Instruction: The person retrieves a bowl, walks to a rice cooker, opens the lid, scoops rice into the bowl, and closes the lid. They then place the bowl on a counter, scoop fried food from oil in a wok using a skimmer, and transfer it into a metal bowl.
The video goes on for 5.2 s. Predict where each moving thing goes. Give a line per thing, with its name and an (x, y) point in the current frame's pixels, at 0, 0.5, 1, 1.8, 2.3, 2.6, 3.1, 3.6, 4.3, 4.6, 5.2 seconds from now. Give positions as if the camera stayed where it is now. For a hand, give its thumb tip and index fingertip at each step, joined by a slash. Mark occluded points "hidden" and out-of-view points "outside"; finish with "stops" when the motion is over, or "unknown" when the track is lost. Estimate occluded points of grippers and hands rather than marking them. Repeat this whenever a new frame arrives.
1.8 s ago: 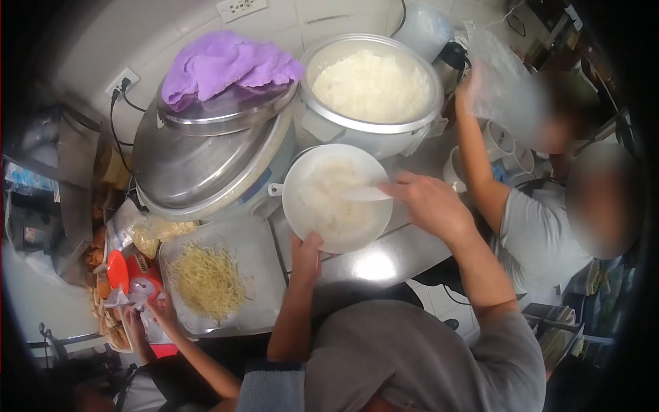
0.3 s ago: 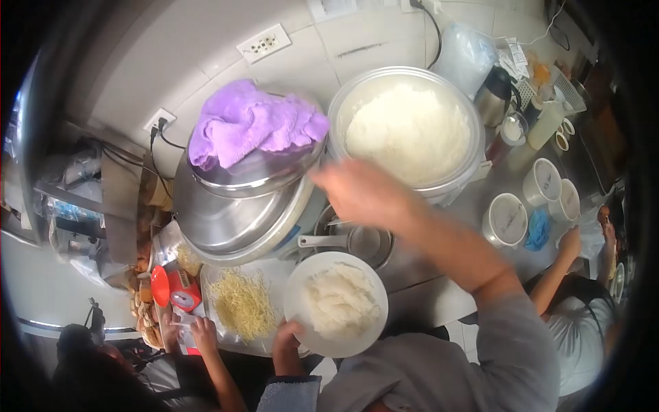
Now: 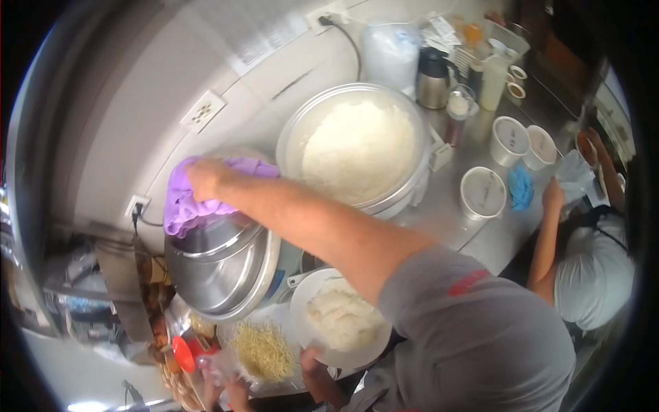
white bowl of rice: (341, 317) (344, 312) (395, 292) (500, 280) (575, 309) (582, 304) (595, 298) (599, 323) hidden hidden hidden
steel rice cooker lid: (218, 214) (319, 145) (353, 155) (368, 132) (368, 132) (368, 132) (368, 132) (368, 132) hidden hidden hidden
purple cloth: (211, 192) (299, 113) (334, 129) (332, 108) (332, 108) (332, 108) (332, 108) (332, 108) hidden hidden hidden
left hand: (314, 348)/(317, 334) (318, 347)/(316, 327) (355, 322)/(355, 299) (472, 297)/(476, 272) (567, 305)/(571, 290) (576, 293)/(580, 282) (592, 283)/(595, 277) (597, 311)/(599, 306) unknown
right hand: (197, 195)/(195, 175) (310, 96)/(277, 83) (338, 130)/(312, 113) (597, 318)/(604, 301) unknown

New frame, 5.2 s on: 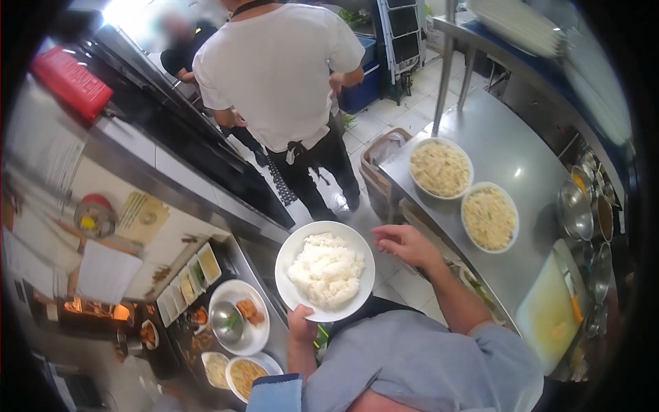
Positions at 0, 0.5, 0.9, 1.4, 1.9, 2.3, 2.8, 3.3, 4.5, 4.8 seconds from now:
white bowl of rice: (324, 271) (293, 161) (302, 112) (321, 67) (376, 46) (417, 35) (469, 48) (505, 88) (518, 131) (520, 131)
left hand: (308, 308)/(305, 281) (270, 179)/(276, 170) (279, 120)/(287, 117) (301, 71)/(310, 71) (358, 46)/(366, 49) (401, 35)/(409, 40) (463, 44)/(471, 54) (509, 80)/(510, 88) (516, 120)/(517, 131) (517, 119)/(518, 130)
right hand: (383, 244)/(374, 233) (365, 153)/(362, 146) (342, 94)/(341, 92) (342, 62)/(343, 63) (390, 55)/(391, 57) (426, 46)/(429, 48) (465, 56)/(468, 59) (495, 89)/(497, 94) (494, 141)/(485, 143) (492, 145)/(485, 148)

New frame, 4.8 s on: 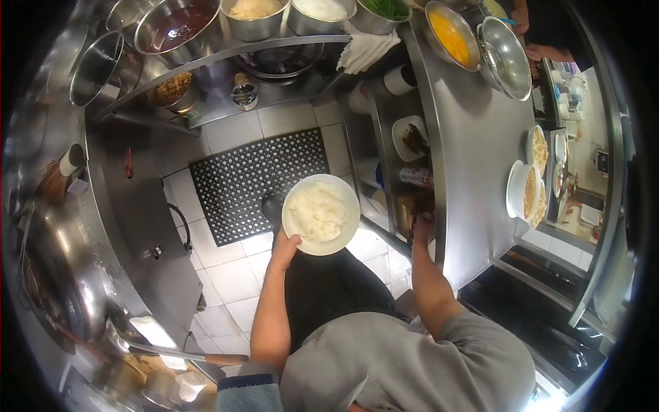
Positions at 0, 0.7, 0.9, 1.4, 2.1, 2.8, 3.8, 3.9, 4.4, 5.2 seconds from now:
white bowl of rice: (320, 214) (302, 194) (296, 192) (332, 143) (388, 98) (395, 100) stops
gas canister with torch head: (415, 177) (415, 177) (415, 177) (415, 177) (415, 177) (415, 177) (342, 194) (338, 173) (366, 136) hidden
left hand: (298, 240)/(295, 219) (285, 225)/(279, 207) (280, 223)/(276, 206) (311, 169)/(308, 156) (375, 107)/(372, 101) (383, 112)/(374, 110) (285, 222)/(274, 214) (282, 216)/(270, 209) (279, 203)/(269, 198) (269, 221)/(267, 215)
right hand: (418, 214)/(426, 215) (405, 90)/(407, 92) (404, 82)/(413, 85) (393, 164)/(388, 164) (405, 163)/(401, 158) (419, 186)/(427, 189) (351, 179)/(359, 175) (345, 156)/(354, 154) (370, 132)/(377, 135) (335, 197)/(333, 186)

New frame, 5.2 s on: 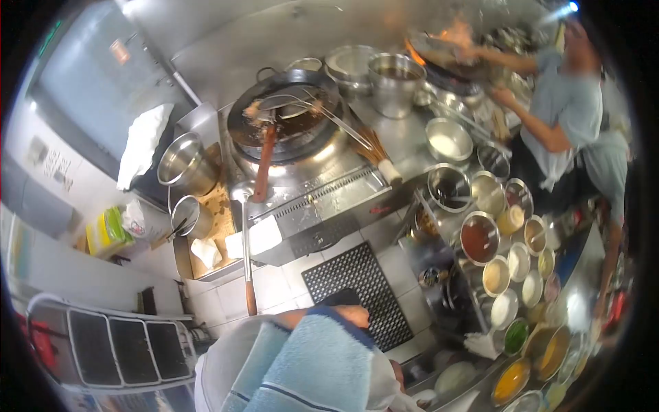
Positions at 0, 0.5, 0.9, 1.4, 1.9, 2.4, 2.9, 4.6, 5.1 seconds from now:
wooden-handled skimmer: (268, 129) (274, 115) (242, 108) (246, 108) (273, 112) (284, 109) (282, 106) hidden (263, 91)
metal-handled mesh strainer: (285, 106) (278, 104) (304, 69) (297, 80) (307, 80) (306, 70) (304, 68) hidden (290, 108)
steel mixing bowl: hidden hidden hidden hidden hidden hidden hidden outside (542, 321)
left hand: (361, 327)/(362, 324) (263, 182)/(252, 163) (226, 155)/(219, 140) (208, 162)/(211, 157) (245, 151)/(248, 152) (242, 155)/(249, 152) (255, 171)/(260, 163) (319, 163)/(318, 161) (250, 163)/(251, 157)
right hand: (381, 364)/(386, 360) (351, 136)/(354, 120) (367, 106)/(364, 93) (363, 100)/(359, 93) (359, 131)/(358, 120) (367, 129)/(367, 116) (370, 128)/(367, 118) outside (528, 372)/(537, 360)

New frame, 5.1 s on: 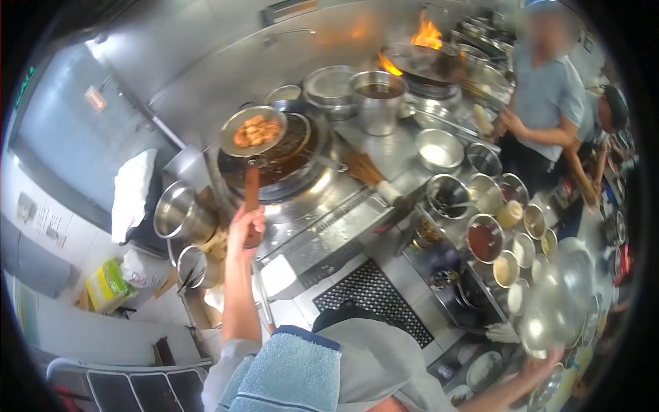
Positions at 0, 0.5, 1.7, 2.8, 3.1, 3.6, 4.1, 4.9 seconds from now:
wooden-handled skimmer: (253, 131) (257, 98) (279, 147) (279, 147) (279, 147) (279, 147) (279, 147) hidden
steel mixing bowl: (556, 299) (292, 112) (542, 383) (549, 394) stops
left hand: (258, 211)/(257, 205) (238, 229)/(235, 215) (285, 232)/(295, 229) (378, 336)/(380, 333) (388, 331)/(389, 332) (395, 372)/(393, 374) (399, 391)/(396, 390) (378, 351)/(381, 356)
right hand: (553, 346)/(560, 334) (308, 107)/(314, 113) outside (499, 330)/(500, 332) (476, 343)/(480, 343) (396, 383)/(403, 375) (399, 400)/(399, 397) outside

